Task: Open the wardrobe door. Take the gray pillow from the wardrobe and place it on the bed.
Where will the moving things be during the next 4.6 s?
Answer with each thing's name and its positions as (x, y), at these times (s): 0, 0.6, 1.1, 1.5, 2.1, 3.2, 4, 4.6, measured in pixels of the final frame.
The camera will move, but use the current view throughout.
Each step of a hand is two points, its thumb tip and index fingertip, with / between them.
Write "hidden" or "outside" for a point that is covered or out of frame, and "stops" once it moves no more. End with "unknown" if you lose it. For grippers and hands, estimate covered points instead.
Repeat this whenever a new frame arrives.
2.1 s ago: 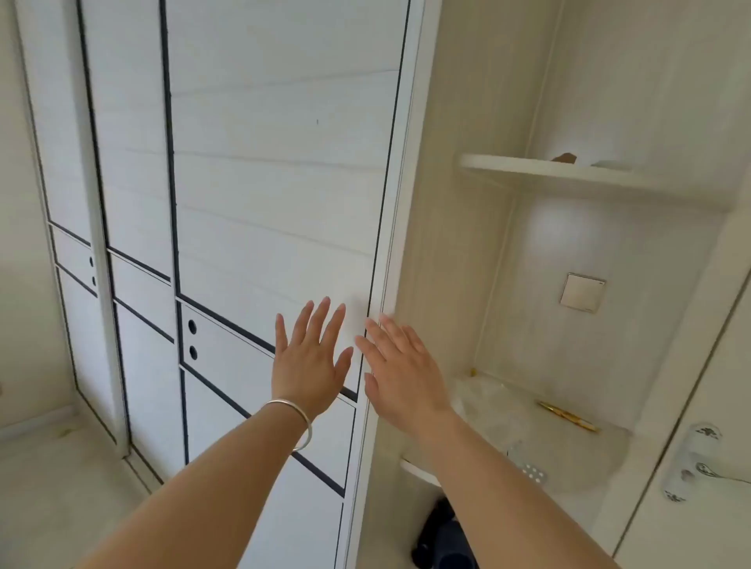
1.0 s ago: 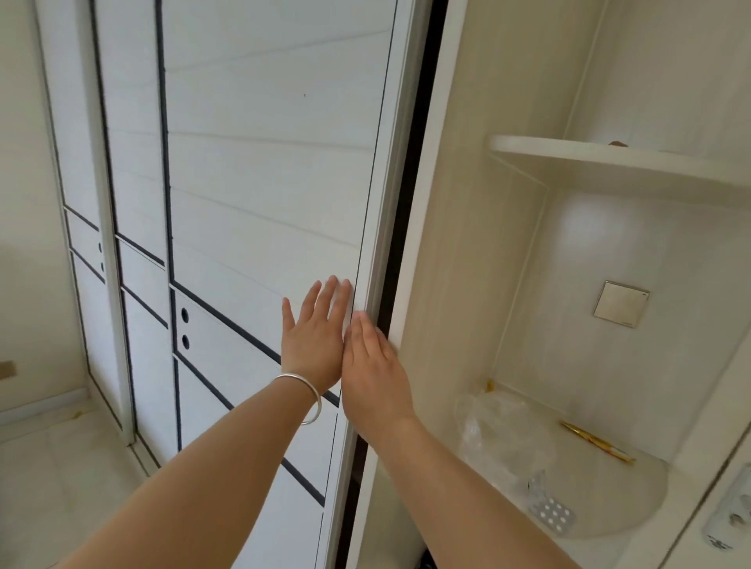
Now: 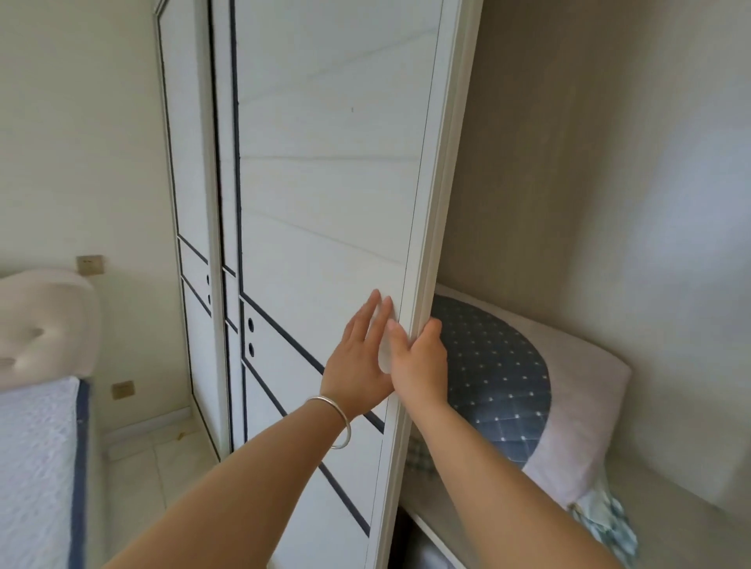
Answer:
white sliding wardrobe door: (319, 246) (277, 235) (260, 231) (254, 229) (255, 236) (301, 338) stops
gray quilted pillow: (510, 387) (510, 387) (510, 387) (510, 387) (510, 387) (510, 387) (450, 411) (480, 388)
left hand: (418, 356)/(391, 292) (345, 309)/(318, 267) (317, 295)/(296, 256) (306, 291)/(288, 253) (312, 297)/(296, 256) (415, 321)/(378, 325) (405, 327)/(362, 357) (409, 289)/(389, 325)
right hand: (394, 318)/(424, 313) (318, 284)/(342, 290) (297, 272)/(319, 281) (291, 268)/(313, 277) (299, 276)/(315, 277) (463, 313)/(471, 307) (454, 302)/(477, 314) (501, 277)/(507, 293)

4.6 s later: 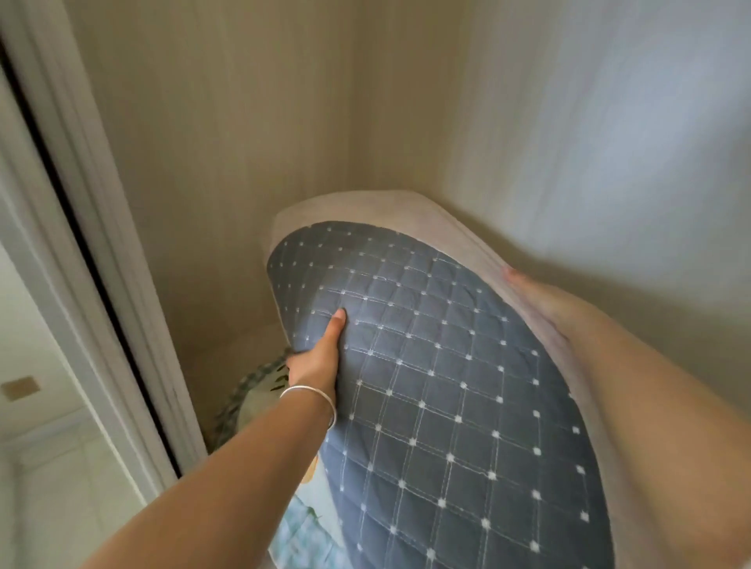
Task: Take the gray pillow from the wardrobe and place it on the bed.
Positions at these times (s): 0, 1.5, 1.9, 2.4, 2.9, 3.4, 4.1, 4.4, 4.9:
gray quilted pillow: (452, 393) outside hidden hidden outside outside outside outside outside

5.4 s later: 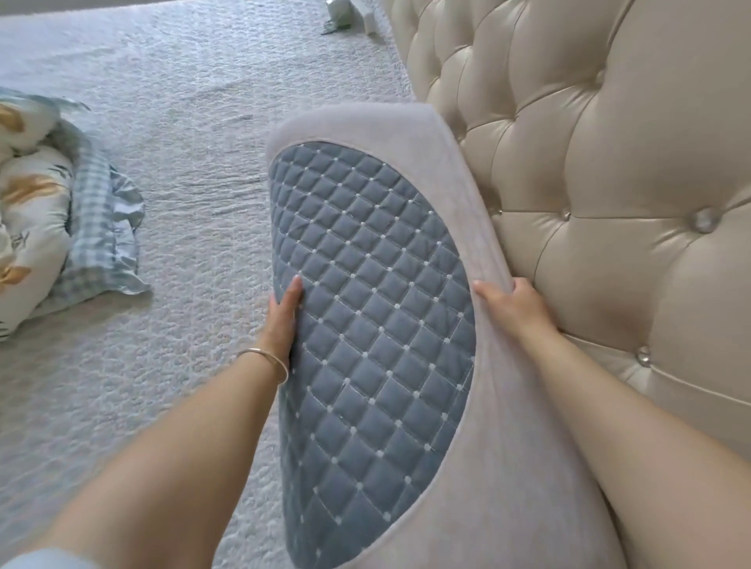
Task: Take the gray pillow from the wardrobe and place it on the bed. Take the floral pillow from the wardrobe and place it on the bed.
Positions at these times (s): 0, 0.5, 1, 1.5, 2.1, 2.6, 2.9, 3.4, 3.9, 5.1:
gray quilted pillow: (399, 340) (394, 335) (396, 341) (383, 293) stops
left hand: (300, 273)/(302, 285) (330, 298)/(303, 298) (335, 301)/(302, 313) (99, 429)/(104, 394) unknown
right hand: (474, 278)/(499, 282) (460, 293)/(490, 274) (470, 302)/(473, 283) (232, 428)/(238, 392) unknown

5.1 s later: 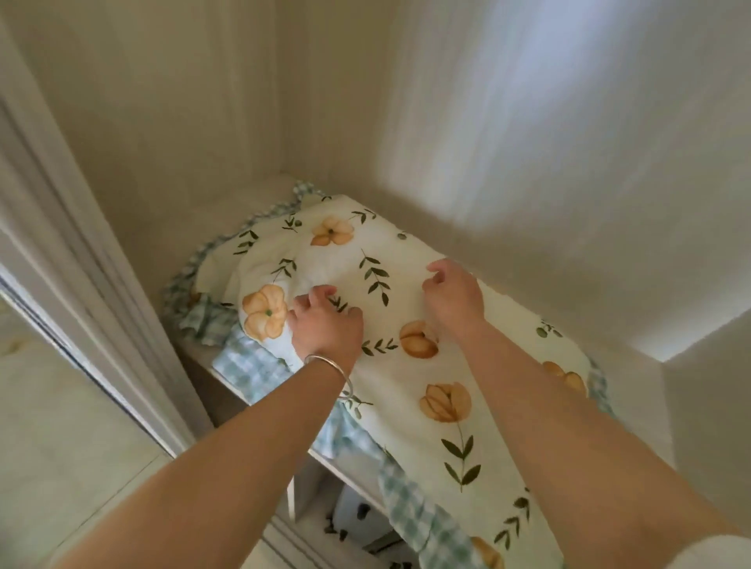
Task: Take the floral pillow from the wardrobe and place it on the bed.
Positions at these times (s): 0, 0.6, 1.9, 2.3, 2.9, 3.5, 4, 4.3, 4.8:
floral pillow with checked frill: (411, 358) (404, 354) (402, 472) outside hidden hidden outside outside outside
left hand: (348, 310)/(332, 288) (341, 313)/(295, 356) (302, 391)/(251, 350) outside unknown
right hand: (433, 280)/(428, 267) (409, 263)/(425, 256) (498, 371)/(479, 344) outside/(475, 460) outside outside outside outside outside

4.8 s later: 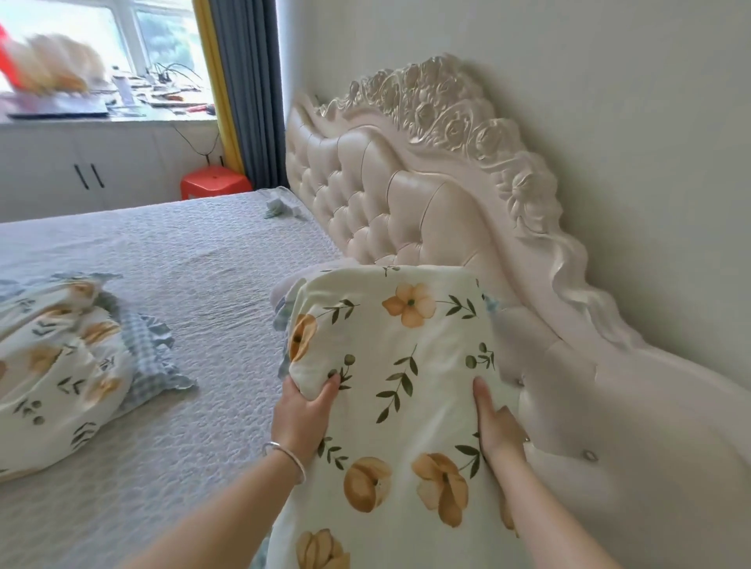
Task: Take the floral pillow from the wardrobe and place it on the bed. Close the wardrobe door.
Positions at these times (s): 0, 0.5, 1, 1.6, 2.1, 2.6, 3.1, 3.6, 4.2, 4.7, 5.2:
floral pillow with checked frill: (399, 440) (403, 357) (388, 338) (381, 341) (381, 339) (378, 338) (375, 331) (375, 331) hidden hidden hidden
left hand: (336, 374)/(311, 370) (345, 311)/(321, 324) (347, 308)/(314, 313) (356, 324)/(317, 325) (360, 324)/(318, 325) (356, 334)/(318, 334) (321, 348)/(309, 338) outside unknown
right hand: (482, 375)/(480, 398) (428, 285)/(430, 293) (398, 277)/(411, 281) (398, 299)/(405, 294) (400, 296)/(405, 287) (402, 297)/(398, 285) (353, 328)/(345, 325) (5, 524)/outside unknown

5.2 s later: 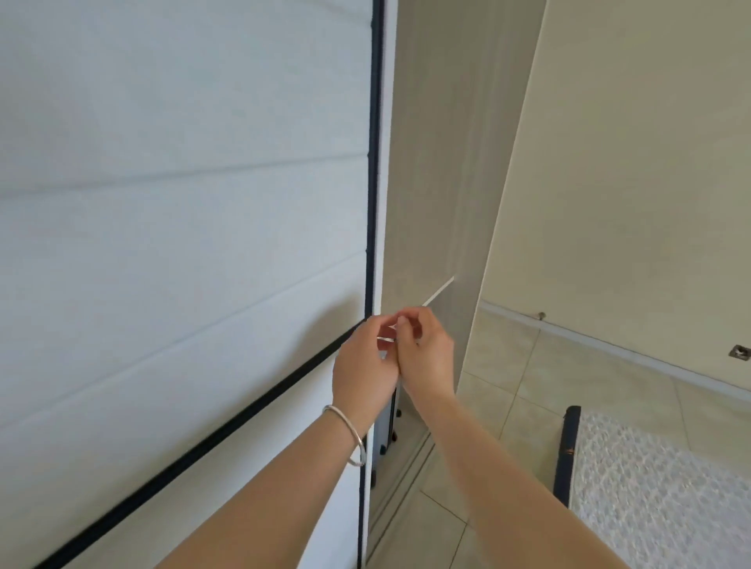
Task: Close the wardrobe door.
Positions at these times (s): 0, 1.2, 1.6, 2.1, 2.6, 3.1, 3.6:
white sliding wardrobe door: (188, 317) (239, 292) (317, 252) (373, 231) (398, 229) (419, 207) (431, 201)
left hand: (393, 341)/(402, 321) (411, 309)/(406, 279) (444, 289)/(445, 267) (469, 262)/(467, 236) (481, 247)/(479, 222) (494, 234)/(491, 199) (505, 224)/(499, 195)
right hand: (405, 319)/(393, 315) (388, 205)/(392, 224) (431, 194)/(428, 208) (462, 188)/(452, 202) (474, 193)/(484, 199) (488, 190)/(503, 176) (494, 187)/(510, 177)

